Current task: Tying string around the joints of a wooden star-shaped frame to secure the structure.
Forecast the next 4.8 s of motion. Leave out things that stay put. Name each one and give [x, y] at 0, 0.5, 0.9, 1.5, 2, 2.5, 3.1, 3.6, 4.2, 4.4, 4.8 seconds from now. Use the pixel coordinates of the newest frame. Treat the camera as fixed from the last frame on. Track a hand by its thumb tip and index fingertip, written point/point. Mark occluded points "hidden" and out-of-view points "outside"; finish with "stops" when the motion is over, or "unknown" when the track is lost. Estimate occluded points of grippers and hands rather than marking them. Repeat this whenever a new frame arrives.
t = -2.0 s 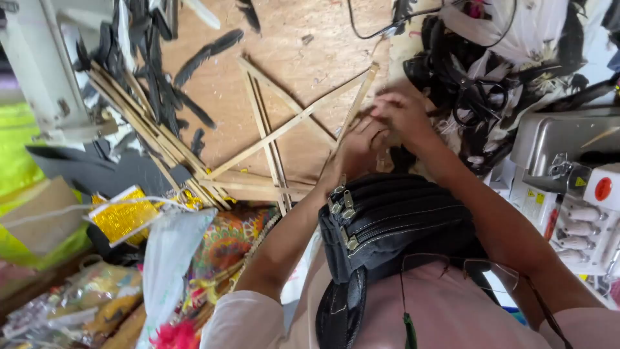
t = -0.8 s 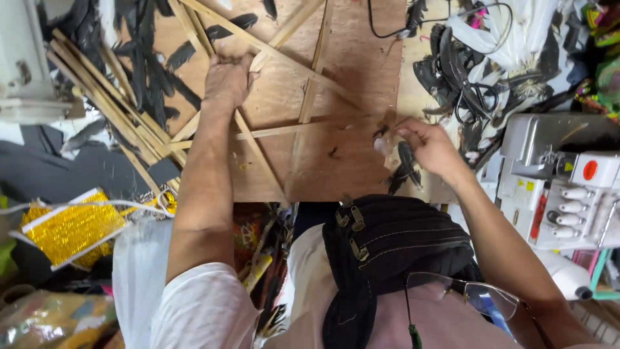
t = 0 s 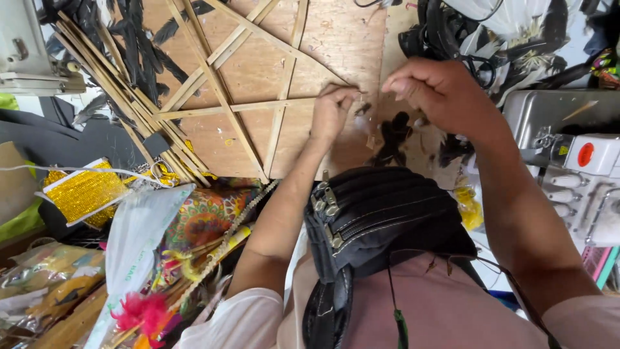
wooden star-shaped frame: [250, 68] [251, 68] [252, 71] [249, 73] [246, 75] [249, 77] [225, 61] [221, 56] [226, 50] [215, 52] [198, 58]
thin string: hidden [361, 90] [357, 97] [331, 91] [320, 85] [335, 82] [359, 76] [358, 71] [398, 67] [391, 55] [334, 60]
left hand: [357, 96]/[360, 89] [349, 85]/[352, 85] [344, 86]/[347, 90] [322, 87]/[324, 87] [310, 85]/[313, 85] [314, 75]/[314, 82] [313, 73]/[307, 70] [328, 71]/[318, 48] [334, 69]/[329, 47] [323, 62]/[318, 48] [292, 56]/[292, 51]
right hand: [399, 82]/[384, 87] [377, 106]/[372, 97] [368, 106]/[365, 96] [322, 66]/[323, 68] [323, 84]/[323, 85] [334, 70]/[325, 83] [369, 83]/[357, 85] [380, 71]/[367, 75] [419, 67]/[413, 75] [415, 59]/[409, 69] [358, 64]/[351, 75]

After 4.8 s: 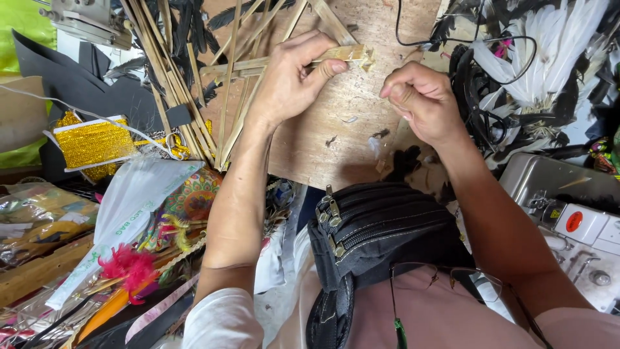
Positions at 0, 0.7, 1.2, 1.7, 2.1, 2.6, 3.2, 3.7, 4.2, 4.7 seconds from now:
wooden star-shaped frame: [263, 41] [267, 42] [257, 35] [273, 30] [283, 26] [287, 41] [283, 48] [294, 59] stops
thin string: [376, 78] [373, 81] [363, 46] [378, 69] [387, 83] [397, 97] [409, 98] [408, 119] [406, 122] [403, 135]
left hand: [346, 62]/[343, 59] [347, 63]/[344, 61] [331, 30]/[332, 30] unknown
right hand: [396, 86]/[387, 94] [407, 125]/[398, 134] [446, 123]/[435, 135] [549, 150]/[528, 161] [521, 143]/[523, 104] [397, 110]/[383, 109] [450, 99]/[428, 107] [412, 115]/[417, 122] [411, 127]/[423, 146] [404, 137]/[414, 157]

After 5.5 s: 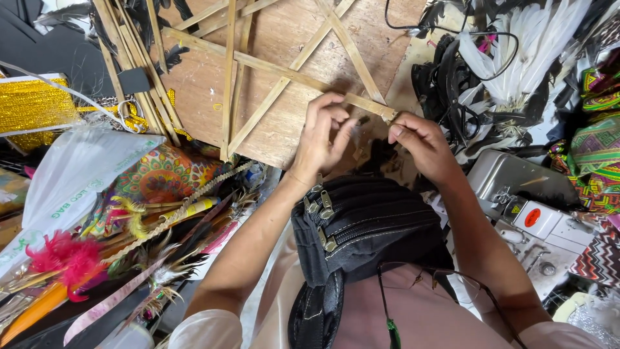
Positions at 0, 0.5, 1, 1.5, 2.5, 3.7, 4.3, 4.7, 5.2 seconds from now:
wooden star-shaped frame: [276, 37] [273, 40] [274, 43] [277, 36] [277, 54] [272, 66] [262, 64] [263, 56] [263, 56]
thin string: [390, 121] [383, 120] [388, 123] [390, 121] [363, 110] hidden hidden [368, 142] [371, 133]
left hand: [357, 121]/[353, 112] [367, 119]/[369, 120] [371, 119]/[370, 101] [354, 114]/[364, 103] [354, 137]/[354, 137] [358, 155]/[353, 141] [354, 146]/[345, 133] [349, 139]/[344, 125] [345, 132]/[339, 119]
right hand: [393, 127]/[388, 143] [389, 133]/[385, 145] [384, 135]/[384, 141] [401, 128]/[393, 131] [361, 73]/[352, 75] unknown

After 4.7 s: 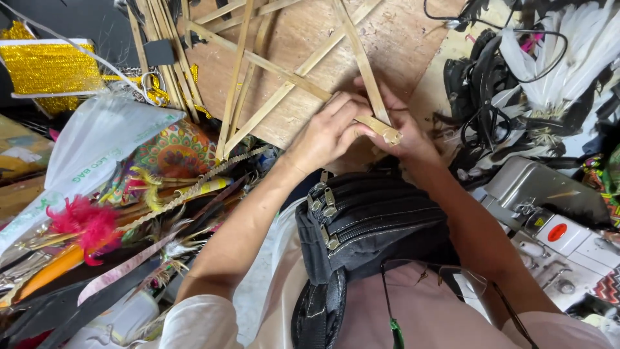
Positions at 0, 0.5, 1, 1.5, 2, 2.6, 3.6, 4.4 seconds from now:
wooden star-shaped frame: [293, 37] [294, 36] [299, 32] [298, 37] [295, 42] [279, 44] [288, 29] [285, 21]
thin string: [390, 137] [395, 127] [420, 124] [400, 125] [389, 134] [365, 130] [404, 113] [467, 143]
left hand: [374, 131]/[370, 116] [370, 124]/[365, 109] [374, 121]/[374, 102] [374, 128]/[377, 114] [377, 131]/[376, 119] [365, 115]/[359, 121] [378, 108]/[383, 83] [372, 106]/[369, 84]
right hand: [376, 112]/[363, 85] [429, 130]/[421, 131] [487, 122]/[474, 124] [409, 113]/[401, 116] [357, 84]/[354, 83] [396, 63]/[397, 57] [415, 121]/[408, 125] [526, 172]/[520, 168]

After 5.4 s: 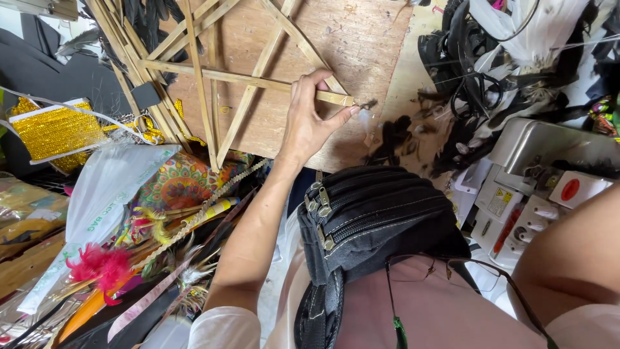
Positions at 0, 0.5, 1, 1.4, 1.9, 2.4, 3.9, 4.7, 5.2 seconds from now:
wooden star-shaped frame: [234, 44] [240, 46] [237, 51] [239, 52] [239, 56] [238, 60] [239, 70] [239, 57] [235, 50]
thin string: [422, 114] [415, 112] [358, 113] [363, 115] [352, 108] [339, 110] [330, 123] [352, 92] [344, 101]
left hand: [356, 111]/[329, 76] [358, 121]/[330, 74] [353, 123]/[324, 77] [350, 127]/[327, 84] [348, 133]/[327, 113] [345, 142]/[326, 123] [304, 108]/[308, 113] [295, 63]/[295, 72] [302, 73]/[306, 79]

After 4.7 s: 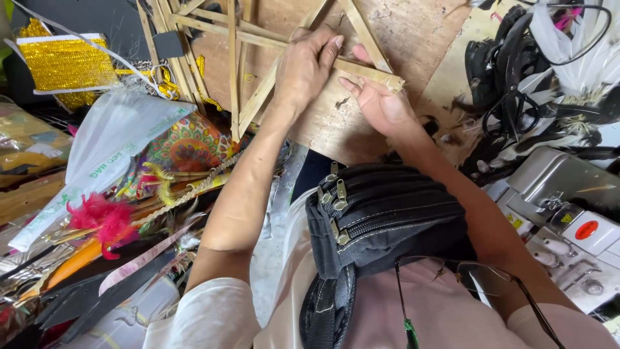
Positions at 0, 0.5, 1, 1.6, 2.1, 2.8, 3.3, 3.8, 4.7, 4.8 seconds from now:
wooden star-shaped frame: [281, 21] [278, 13] [279, 4] outside outside outside outside outside outside outside
thin string: [392, 84] [380, 92] [383, 76] [437, 94] [477, 101] [458, 112] [430, 95] [390, 71] [412, 49] [413, 48]
left hand: [340, 41]/[336, 50] [343, 53]/[345, 61] [356, 70]/[346, 59] [383, 85]/[373, 74] [376, 61]/[369, 38] [387, 57]/[361, 34] [380, 75]/[382, 21] [372, 74]/[380, 25] [386, 53]/[393, 38] [389, 51]/[382, 49]
right hand: [362, 71]/[357, 48] [354, 79]/[351, 63] [423, 95]/[416, 103] [521, 74]/[500, 87] outside outside unknown

